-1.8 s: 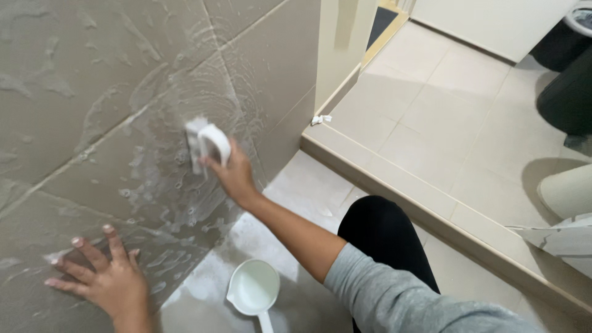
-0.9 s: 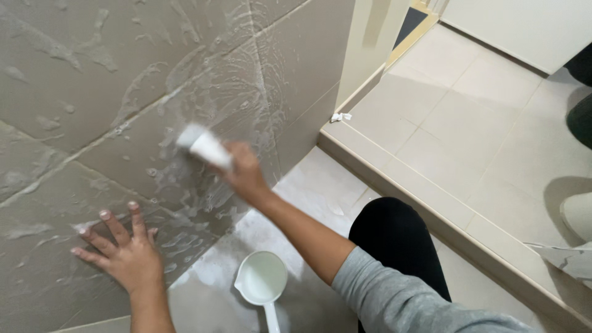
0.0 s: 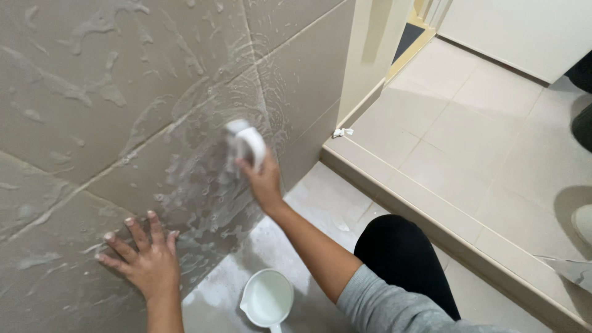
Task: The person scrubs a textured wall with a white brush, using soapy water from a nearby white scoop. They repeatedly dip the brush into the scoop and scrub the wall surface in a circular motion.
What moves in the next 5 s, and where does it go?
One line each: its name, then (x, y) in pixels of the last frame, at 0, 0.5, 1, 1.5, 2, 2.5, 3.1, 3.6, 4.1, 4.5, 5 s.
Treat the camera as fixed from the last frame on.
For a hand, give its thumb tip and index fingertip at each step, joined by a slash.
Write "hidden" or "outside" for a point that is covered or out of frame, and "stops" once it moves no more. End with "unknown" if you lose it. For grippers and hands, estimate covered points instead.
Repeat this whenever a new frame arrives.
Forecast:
white scrub brush: (245, 142) (259, 142) (240, 162) (227, 155) (193, 157) (190, 150) (190, 155) (155, 183) (123, 179) (133, 182) (155, 150)
left hand: (177, 235)/(149, 214) (176, 234)/(150, 211) (159, 252)/(157, 217) (146, 258)/(127, 225) (145, 255)/(131, 224) (147, 254)/(130, 222) (154, 256)/(131, 222) (152, 254)/(135, 220) (148, 257)/(135, 221) stops
right hand: (237, 159)/(251, 142) (248, 152)/(265, 135) (229, 173)/(248, 157) (218, 174)/(233, 159) (182, 180)/(197, 156) (193, 169)/(204, 150) (189, 176)/(201, 155) (160, 204)/(170, 183) (137, 198)/(137, 174) (144, 205)/(150, 176) (158, 172)/(173, 142)

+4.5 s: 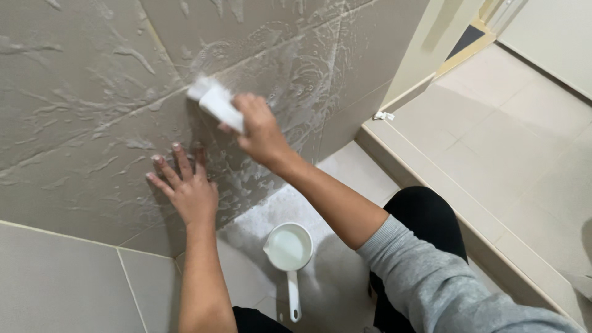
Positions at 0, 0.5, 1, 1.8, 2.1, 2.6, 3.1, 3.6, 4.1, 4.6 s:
white scrub brush: (216, 103) (242, 77) (218, 86) (246, 104) (216, 141) (226, 121) (240, 129) (252, 125) (238, 163) (222, 179)
left hand: (205, 184)/(202, 147) (202, 182)/(202, 144) (204, 181)/(200, 152) (202, 182)/(195, 144) stops
right hand: (220, 126)/(230, 101) (241, 97)/(257, 74) (217, 107)/(231, 91) (240, 121)/(253, 106) (219, 159)/(229, 141) (219, 141)/(235, 125) (231, 144)/(247, 130) (241, 140)/(258, 127) (230, 175)/(242, 163) (220, 191)/(228, 177)

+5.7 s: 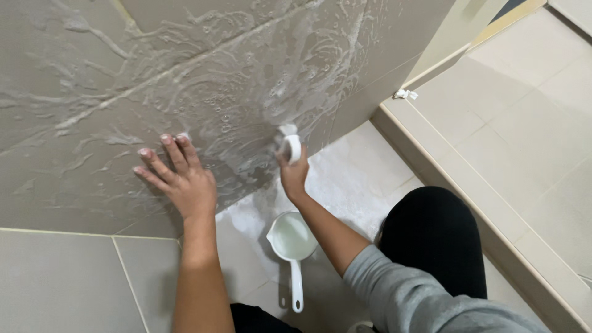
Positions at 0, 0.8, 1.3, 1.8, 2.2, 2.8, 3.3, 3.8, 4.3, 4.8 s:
white scrub brush: (290, 145) (288, 97) (316, 87) (323, 76) (285, 66) (290, 78) (256, 55) (203, 85) (234, 38) (332, 14)
left hand: (192, 172)/(182, 134) (236, 152)/(227, 116) (242, 155)/(247, 120) (234, 152)/(238, 116) (231, 151)/(232, 112) (234, 154)/(231, 110) (230, 151)/(226, 127) (229, 148)/(232, 120) (230, 150)/(232, 112) (228, 151)/(232, 110)
right hand: (277, 154)/(291, 146) (275, 111)/(295, 99) (303, 96)/(324, 89) (310, 86)/(333, 76) (276, 89)/(294, 68) (291, 96)/(301, 83) (258, 81)/(272, 57) (213, 110)/(215, 70) (238, 69)/(252, 32) (314, 30)/(344, 12)

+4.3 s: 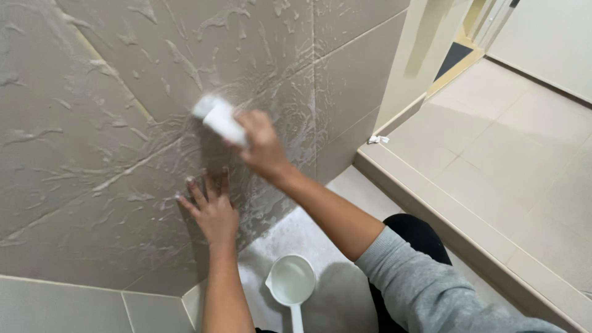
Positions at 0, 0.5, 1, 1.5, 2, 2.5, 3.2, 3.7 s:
white scrub brush: (220, 119) (290, 95) (315, 89) (308, 97) (310, 100) (308, 101) (338, 77) (321, 107)
right hand: (225, 139)/(233, 114) (278, 107)/(299, 93) (306, 93)/(323, 83) (299, 109)/(315, 97) (299, 110)/(316, 98) (298, 109)/(313, 98) (330, 79)/(346, 71) (312, 110)/(335, 103)

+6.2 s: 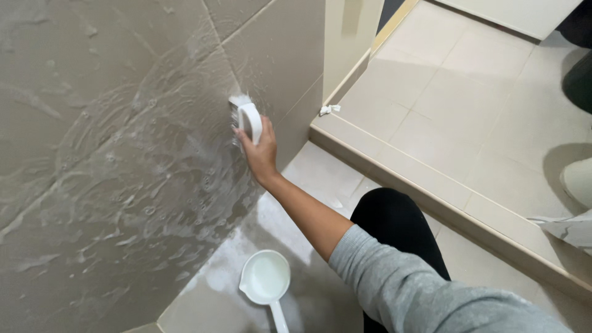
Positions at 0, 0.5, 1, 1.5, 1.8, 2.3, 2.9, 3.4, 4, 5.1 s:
white scrub brush: (245, 119) (240, 107) (253, 117) (236, 128) (256, 99) (250, 112) (243, 66) (255, 65) (218, 85) (266, 136)
right hand: (236, 130)/(251, 116) (227, 123)/(244, 109) (242, 121)/(260, 108) (226, 133)/(243, 120) (242, 107)/(263, 92) (233, 114)/(256, 99) (234, 78)/(256, 57) (240, 73)/(260, 51) (217, 95)/(237, 71) (256, 133)/(276, 125)

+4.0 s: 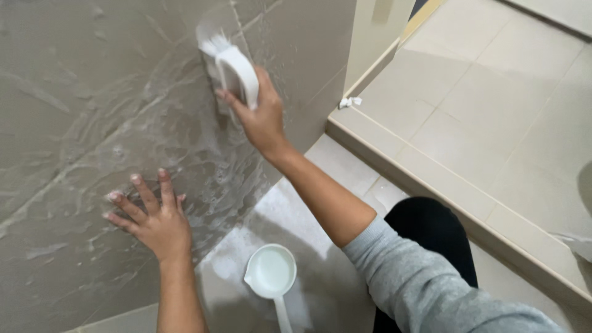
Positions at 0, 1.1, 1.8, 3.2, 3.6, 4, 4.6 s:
white scrub brush: (229, 73) (277, 128) (284, 131) (266, 155) (261, 159) (264, 161) (257, 158)
right hand: (228, 85)/(251, 59) (267, 124)/(289, 117) (277, 130)/(290, 126) (262, 153)/(274, 144) (259, 157)/(270, 150) (263, 159)/(273, 155) (250, 165)/(264, 158)

